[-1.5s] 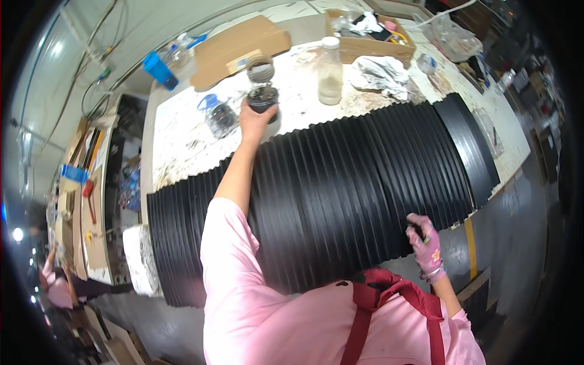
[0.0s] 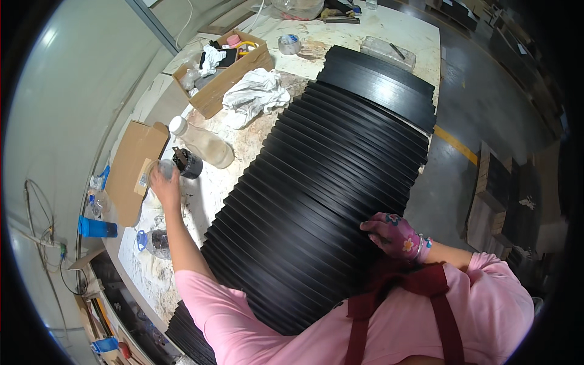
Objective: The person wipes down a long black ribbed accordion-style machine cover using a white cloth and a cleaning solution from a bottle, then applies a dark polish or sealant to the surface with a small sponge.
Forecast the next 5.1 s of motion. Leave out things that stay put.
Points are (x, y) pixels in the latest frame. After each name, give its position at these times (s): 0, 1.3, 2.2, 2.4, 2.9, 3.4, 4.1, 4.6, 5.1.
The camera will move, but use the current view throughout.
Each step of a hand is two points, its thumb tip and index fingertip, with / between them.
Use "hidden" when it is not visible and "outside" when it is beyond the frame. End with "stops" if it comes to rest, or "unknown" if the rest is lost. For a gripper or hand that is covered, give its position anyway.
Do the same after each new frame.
round translucent lid: (165, 169) (182, 154) (180, 161) (184, 158) stops
white cloth: (253, 96) (253, 96) (253, 96) (253, 96) (253, 96) (244, 107) (319, 61) (305, 53) (306, 72)
left hand: (175, 168)/(157, 161) (196, 153)/(170, 152) (185, 164)/(170, 155) (199, 178)/(191, 168) (249, 98)/(231, 94) (251, 108)/(232, 106) (320, 57)/(306, 52) (304, 49)/(289, 47) (303, 68)/(286, 67)
right hand: (372, 236)/(363, 227) (375, 234)/(366, 226) (400, 194)/(391, 180) (433, 127)/(432, 108) (413, 96)/(412, 78) (413, 104)/(410, 77) (412, 105)/(405, 82) (412, 102)/(408, 78) (413, 100)/(410, 77)

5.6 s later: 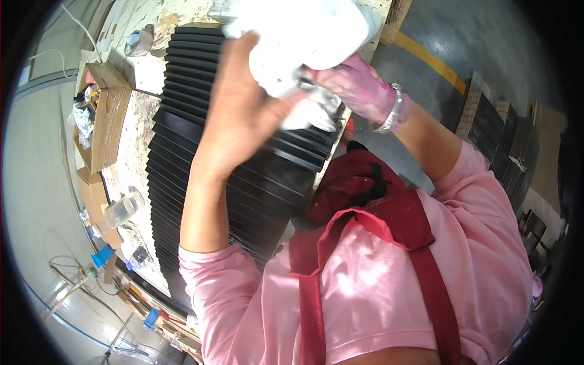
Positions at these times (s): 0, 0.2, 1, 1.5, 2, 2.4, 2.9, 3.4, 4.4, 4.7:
white cloth: (301, 46) (284, 47) (224, 139) (155, 141) (140, 149) (152, 222) (251, 259) (280, 280) (301, 298) (267, 281)
left hand: (259, 73)/(226, 37) (221, 56)/(202, 35) (222, 158)/(204, 132) (156, 137)/(145, 139) (132, 145)/(128, 154) (139, 221)/(129, 217) (260, 263)/(249, 249) (308, 285)/(307, 274) (295, 298)/(292, 290) (279, 286)/(267, 279)
right hand: (304, 54)/(290, 34) (298, 52)/(293, 22) (257, 189)/(238, 159) (252, 204)/(221, 179) (253, 203)/(223, 180) (244, 192)/(217, 174) (236, 184)/(213, 167) unknown

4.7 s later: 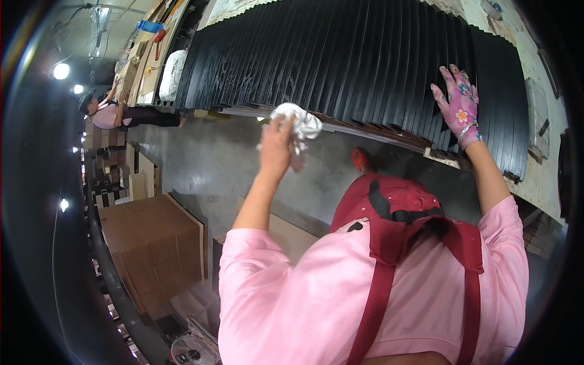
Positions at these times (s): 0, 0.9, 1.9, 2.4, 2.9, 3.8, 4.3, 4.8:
white cloth: (294, 128) (290, 128) outside (314, 3) outside outside (270, 18) (280, 12)
left hand: (289, 144)/(295, 127) (288, 143)/(290, 129) outside outside outside outside (297, 4)/(290, 0) outside

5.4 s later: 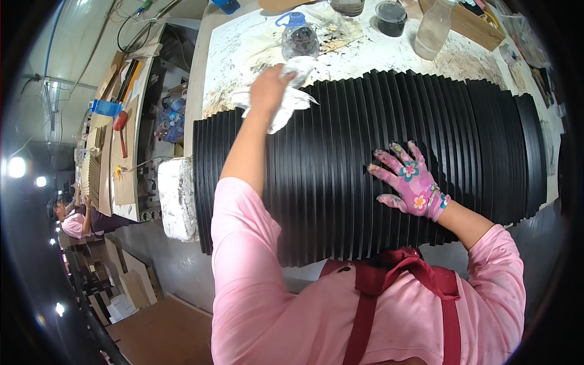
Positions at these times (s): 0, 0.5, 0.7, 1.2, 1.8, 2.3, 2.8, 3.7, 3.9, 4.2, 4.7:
white cloth: (285, 94) (242, 111) (228, 115) (207, 115) (195, 119) (174, 122) (220, 175) (219, 181) (217, 178) (220, 179) (222, 171)
small stained sponge: hidden hidden hidden hidden hidden hidden (346, 2) outside (324, 5) (318, 31) hidden
left hand: (295, 77)/(281, 69) (262, 81)/(248, 77) (231, 91)/(218, 90) (205, 93)/(192, 93) (197, 95)/(185, 97) (149, 108)/(146, 112) (229, 178)/(216, 170) (227, 186)/(212, 178) (227, 183)/(213, 175) (228, 181)/(214, 173) (235, 170)/(219, 164)
right hand: (380, 199)/(372, 168) (383, 198)/(375, 168) (382, 199)/(374, 169) (383, 199)/(376, 169) (384, 199)/(378, 169) (385, 200)/(377, 169) (354, 4)/outside outside (333, 7)/(336, 2) (325, 31)/(325, 19) (324, 157)/(308, 131)

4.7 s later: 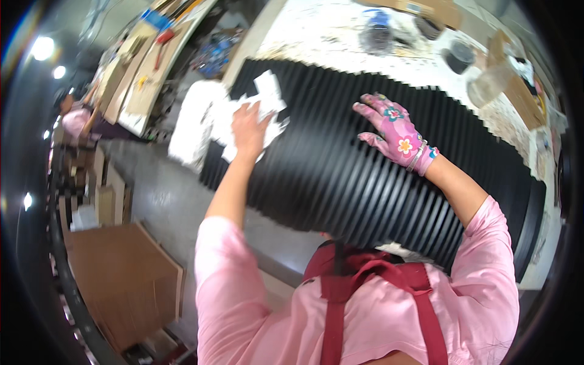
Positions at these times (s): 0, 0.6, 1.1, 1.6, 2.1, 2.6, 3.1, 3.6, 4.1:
white cloth: (255, 111) (270, 209) (234, 149) (211, 230) (214, 200) (180, 194) (182, 209) (189, 200) (223, 204)
left hand: (269, 116)/(256, 104) (283, 228)/(255, 190) (241, 188)/(227, 178) (211, 238)/(213, 221) (227, 203)/(219, 189) (196, 198)/(190, 187) (196, 208)/(191, 198) (200, 205)/(194, 195) (228, 217)/(227, 203)
right hand: (363, 138)/(359, 109) (274, 208)/(273, 181) (240, 147)/(235, 124) (219, 243)/(207, 216) (233, 160)/(223, 141) (232, 160)/(225, 140) (233, 159)/(224, 140) (233, 157)/(225, 139) (241, 152)/(233, 132)

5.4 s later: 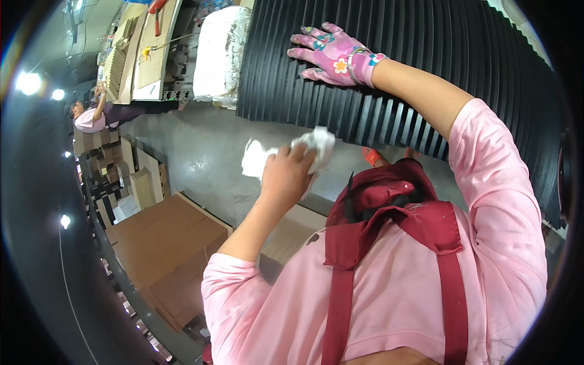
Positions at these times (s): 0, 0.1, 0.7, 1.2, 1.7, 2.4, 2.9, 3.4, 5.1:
white cloth: (294, 153) (295, 166) (310, 148) (308, 155) (344, 154) (384, 173) (274, 151) (287, 139) (492, 240)
left hand: (309, 171)/(313, 148) (306, 177)/(309, 154) (302, 157)/(302, 137) (310, 161)/(309, 143) (340, 169)/(340, 155) (377, 180)/(378, 163) (252, 162)/(248, 159) (252, 168)/(255, 167) (455, 112)/(463, 89)
right hand: (306, 72)/(293, 50) (305, 73)/(293, 51) (304, 68)/(293, 44) (392, 68)/(380, 37) (423, 85)/(411, 55) (481, 98)/(476, 68) (480, 102)/(476, 69) (476, 103)/(471, 70) (487, 227)/(489, 222)

